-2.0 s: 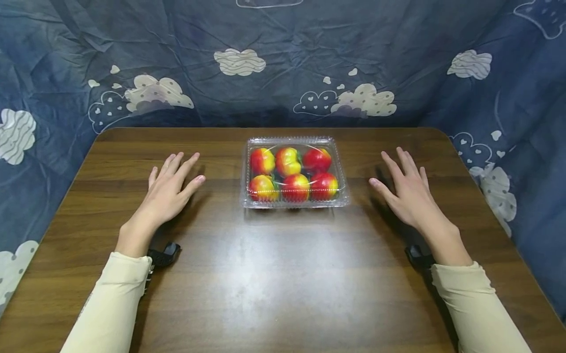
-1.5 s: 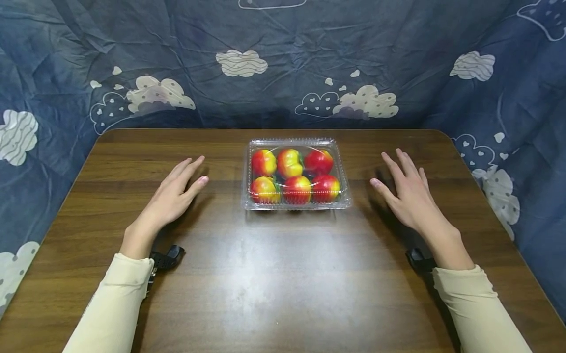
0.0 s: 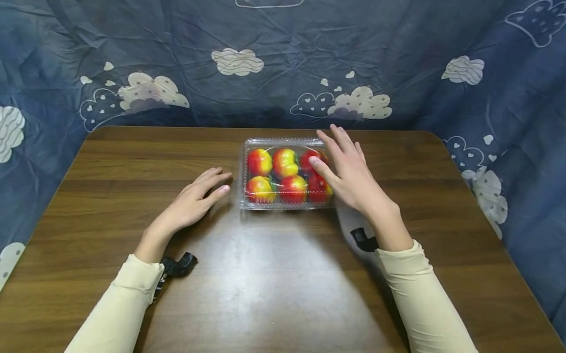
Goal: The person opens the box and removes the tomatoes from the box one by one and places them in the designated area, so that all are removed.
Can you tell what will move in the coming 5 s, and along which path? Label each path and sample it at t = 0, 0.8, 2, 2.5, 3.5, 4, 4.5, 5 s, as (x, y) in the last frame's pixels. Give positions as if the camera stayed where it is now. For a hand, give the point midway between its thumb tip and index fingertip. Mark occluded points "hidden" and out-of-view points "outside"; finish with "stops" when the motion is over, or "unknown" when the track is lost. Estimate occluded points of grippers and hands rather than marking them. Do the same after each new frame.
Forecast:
left hand: (237, 181) (238, 182) (247, 198) (246, 202) (250, 205) stops
right hand: (322, 148) (286, 164) (281, 174) (282, 176) unknown

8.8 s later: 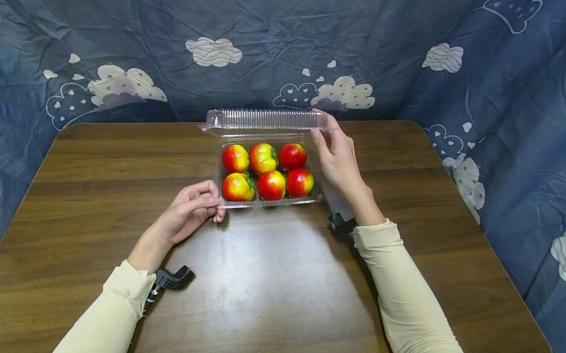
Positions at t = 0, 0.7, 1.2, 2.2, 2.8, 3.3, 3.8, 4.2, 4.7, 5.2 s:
right hand: (318, 123) (321, 131) (311, 133) (306, 139) (303, 142) (304, 142) (304, 142) (305, 140) stops

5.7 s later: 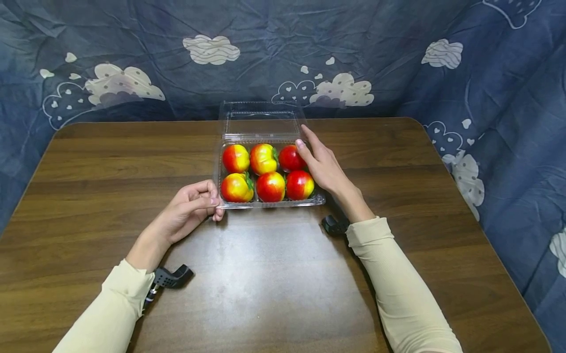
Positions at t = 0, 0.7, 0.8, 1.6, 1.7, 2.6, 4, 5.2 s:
red and yellow tomato: (300, 185) (300, 185) (300, 185) (300, 185) (300, 185) (300, 184) (301, 181) (312, 165)
left hand: (224, 201) (224, 201) (223, 199) (218, 178) (220, 172) (226, 168) stops
right hand: (307, 135) (307, 137) (307, 137) (320, 153) (319, 155) (308, 177) (306, 178) (316, 162)

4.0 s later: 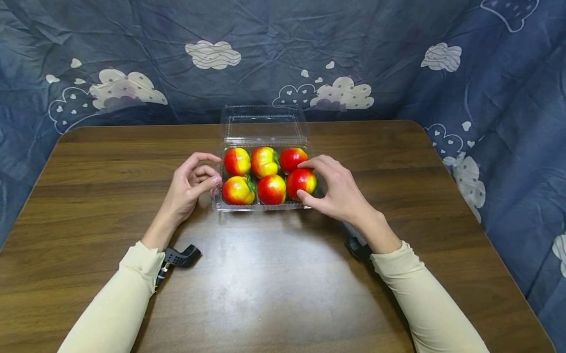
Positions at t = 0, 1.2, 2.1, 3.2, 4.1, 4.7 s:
red and yellow tomato: (302, 183) (312, 167) (327, 154) (341, 153) (333, 156) (330, 156)
right hand: (307, 180) (316, 164) (335, 150) (341, 147) (335, 153) (332, 154)

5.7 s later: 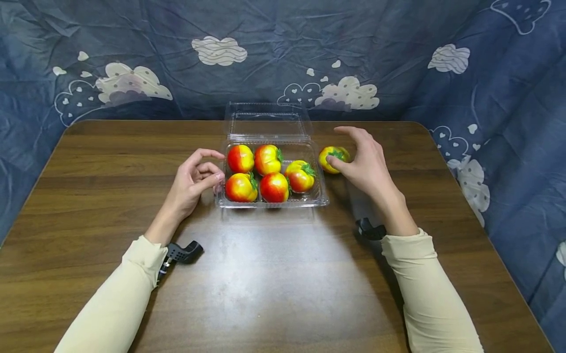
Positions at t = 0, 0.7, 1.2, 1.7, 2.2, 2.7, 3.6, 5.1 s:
red and yellow tomato: (300, 176) (300, 176) (300, 176) (298, 175) (299, 171) (302, 160) (328, 142) (371, 144)
right hand: (340, 145) (315, 166) (309, 175) (304, 177) (306, 173) (309, 163) (332, 143) (376, 142)

